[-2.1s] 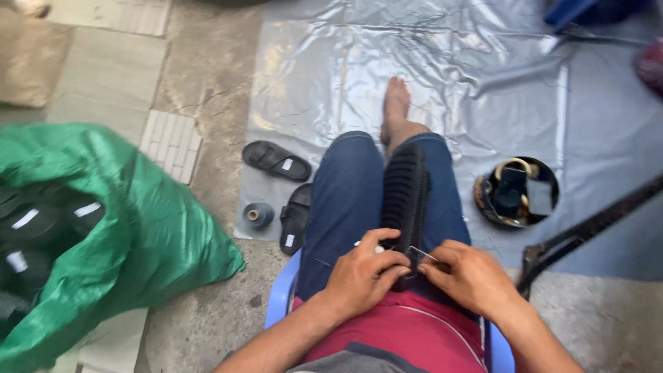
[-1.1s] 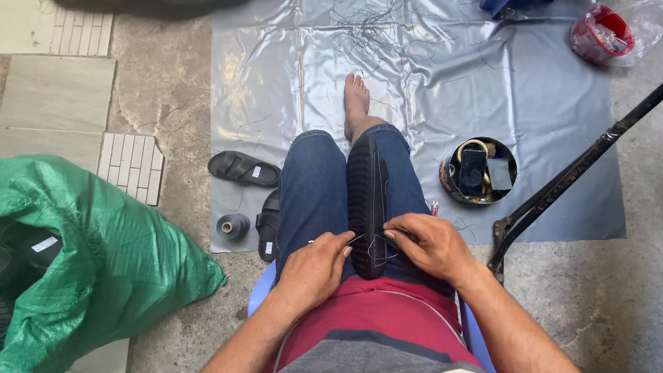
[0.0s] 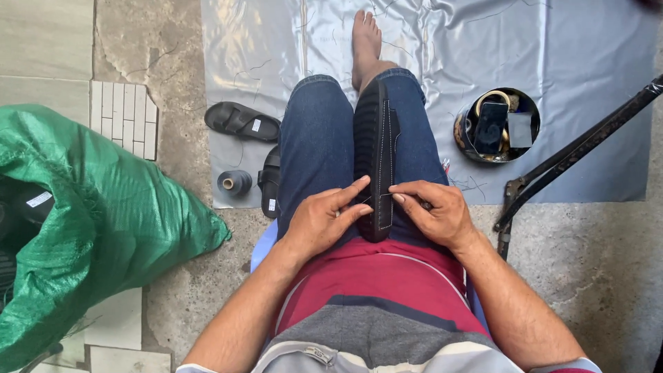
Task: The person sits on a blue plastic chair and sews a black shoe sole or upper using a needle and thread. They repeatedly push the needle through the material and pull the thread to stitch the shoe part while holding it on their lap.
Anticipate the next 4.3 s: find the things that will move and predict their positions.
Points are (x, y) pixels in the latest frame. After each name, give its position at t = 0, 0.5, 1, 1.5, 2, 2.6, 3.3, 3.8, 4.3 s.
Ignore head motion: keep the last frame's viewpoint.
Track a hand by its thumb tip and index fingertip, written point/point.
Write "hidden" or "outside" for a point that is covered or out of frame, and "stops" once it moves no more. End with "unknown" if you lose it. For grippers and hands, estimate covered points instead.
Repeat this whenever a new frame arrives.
stitching awl needle with dark handle: (414, 200) (401, 194) (387, 189) (387, 189) (387, 193) (388, 192) (392, 194) (407, 187) (422, 180)
strand of grey sewing thread: (379, 197) (360, 196) (380, 196) (385, 198) (362, 198) (362, 197) (384, 196) (396, 192) (406, 188)
left hand: (366, 209)/(367, 180) (297, 188)/(307, 202) (369, 209)/(369, 158) (374, 212)/(372, 158) (380, 210)/(376, 160) (384, 209)/(378, 157) (373, 210)/(382, 205) (364, 203)/(391, 174) (386, 207)/(389, 174)
right hand: (396, 194)/(389, 188) (419, 205)/(407, 182) (408, 196)/(392, 188) (413, 196)/(392, 190) (414, 203)/(388, 192) (398, 196)/(389, 192) (400, 196)/(393, 192) (403, 201)/(391, 193) (452, 199)/(425, 175)

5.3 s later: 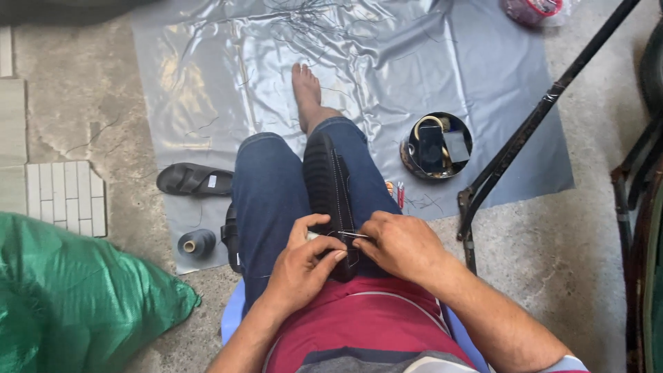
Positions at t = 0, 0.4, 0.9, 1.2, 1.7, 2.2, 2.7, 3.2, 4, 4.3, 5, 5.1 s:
stitching awl needle with dark handle: (357, 235) (476, 201) (370, 232) (362, 225) (365, 222) (364, 224) (346, 223) (341, 222) stops
strand of grey sewing thread: (340, 237) (344, 236) (336, 236) (332, 237) (339, 229) (336, 229) (312, 234) (328, 230) (248, 238) (248, 238) (325, 231) (322, 237)
left hand: (341, 255)/(344, 251) (336, 255)/(340, 253) (309, 248)/(313, 231) (314, 255)/(318, 245) (335, 265)/(320, 216) (317, 240)/(325, 220) (276, 228)/(269, 201) (333, 242)/(322, 196) (338, 239)/(329, 197) (335, 240)/(324, 197) (314, 241)/(319, 229) (305, 254)/(307, 250)
right hand: (356, 244)/(367, 239) (495, 153)/(501, 162) (359, 230)/(355, 225) (347, 223)/(344, 217) (349, 227)/(348, 220) (345, 223)/(343, 217) (368, 225)/(351, 220) (365, 224)/(342, 220) (368, 230)/(344, 222) (356, 228)/(343, 222) stops

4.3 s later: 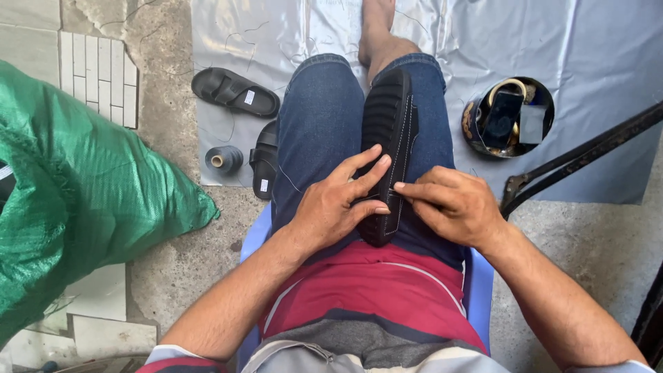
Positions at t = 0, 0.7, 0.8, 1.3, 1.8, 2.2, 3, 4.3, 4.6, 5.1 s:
stitching awl needle with dark handle: (397, 190) (400, 187) (399, 187) (396, 190) (423, 178) (443, 170) (414, 194) (426, 192) (418, 185) (423, 187)
strand of grey sewing thread: (289, 179) (378, 195) (371, 199) (377, 187) (400, 184) (418, 182) (402, 196) (384, 191) (375, 190) (378, 187)
left hand: (387, 207)/(390, 156) (362, 201)/(370, 189) (348, 212)/(349, 207) (367, 193)/(370, 177) (358, 205)/(400, 184) (391, 209)/(401, 170) (389, 206)/(391, 199) (368, 208)/(374, 186) (356, 212)/(363, 203) (377, 229)/(382, 187)
right hand: (411, 197)/(398, 187) (411, 196)/(404, 190) (412, 197)/(404, 192) (409, 199)/(400, 193) (419, 208)/(399, 192) (474, 197)/(445, 167) (417, 196)/(428, 205) (412, 191)/(410, 184) (400, 175)/(397, 171) (403, 178)/(401, 171)

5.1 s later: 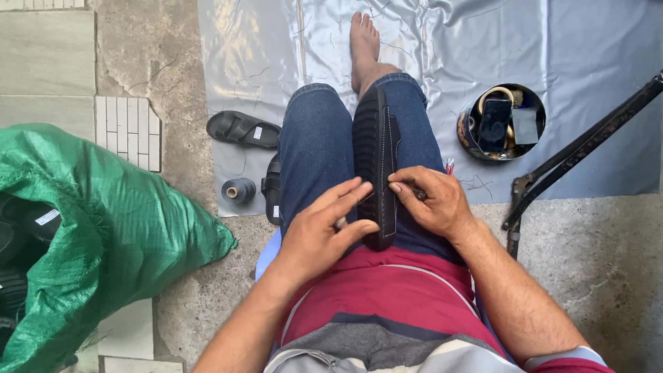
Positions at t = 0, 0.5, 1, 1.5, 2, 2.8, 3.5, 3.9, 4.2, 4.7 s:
stitching awl needle with dark handle: (412, 190) (417, 196) (389, 190) (390, 189) (393, 191) (392, 193) (374, 196) (378, 198) (390, 193) (413, 184)
strand of grey sewing thread: (375, 197) (378, 194) (367, 195) (371, 198) (297, 195) (297, 195) (351, 215) (364, 202) (378, 199) (402, 194)
left hand: (372, 230)/(372, 191) (354, 209)/(365, 192) (350, 199)/(353, 167) (377, 209)/(373, 159) (386, 209)/(383, 159) (386, 213)/(379, 163) (328, 235)/(329, 229) (354, 204)/(349, 183) (354, 208)/(383, 180) (393, 213)/(394, 188)
right hand: (394, 184)/(391, 178) (400, 195)/(394, 186) (417, 197)/(397, 189) (418, 194)/(394, 187) (420, 200)/(395, 188) (395, 196)/(390, 190) (391, 205)/(380, 200) (399, 206)/(384, 198) (414, 215)/(390, 198) (447, 207)/(414, 180)

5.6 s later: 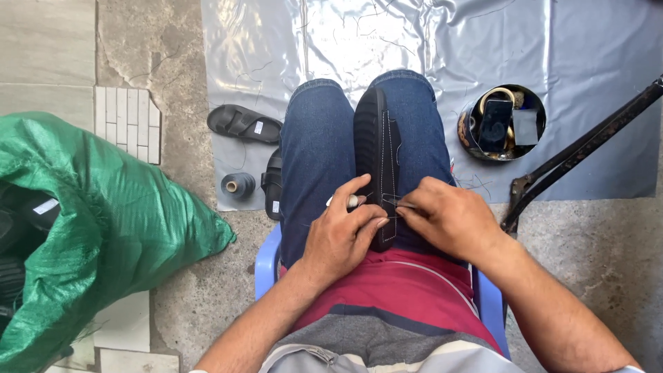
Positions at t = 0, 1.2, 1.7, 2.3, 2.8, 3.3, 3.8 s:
stitching awl needle with dark handle: (404, 204) (408, 192) (415, 202) (388, 192) stops
strand of grey sewing thread: (388, 200) hidden (381, 195) (365, 196) stops
left hand: (382, 219)/(382, 217) (336, 269)/(360, 270) (356, 208)/(368, 193) (364, 209)/(367, 161) (378, 211)/(374, 156) (381, 210)/(375, 157) (388, 209)/(383, 155)
right hand: (404, 215)/(405, 210) (391, 186)/(389, 179) (401, 194)/(393, 189) (419, 202)/(395, 190) (421, 196)/(396, 189) (424, 200)/(393, 188) (419, 199)/(396, 188)

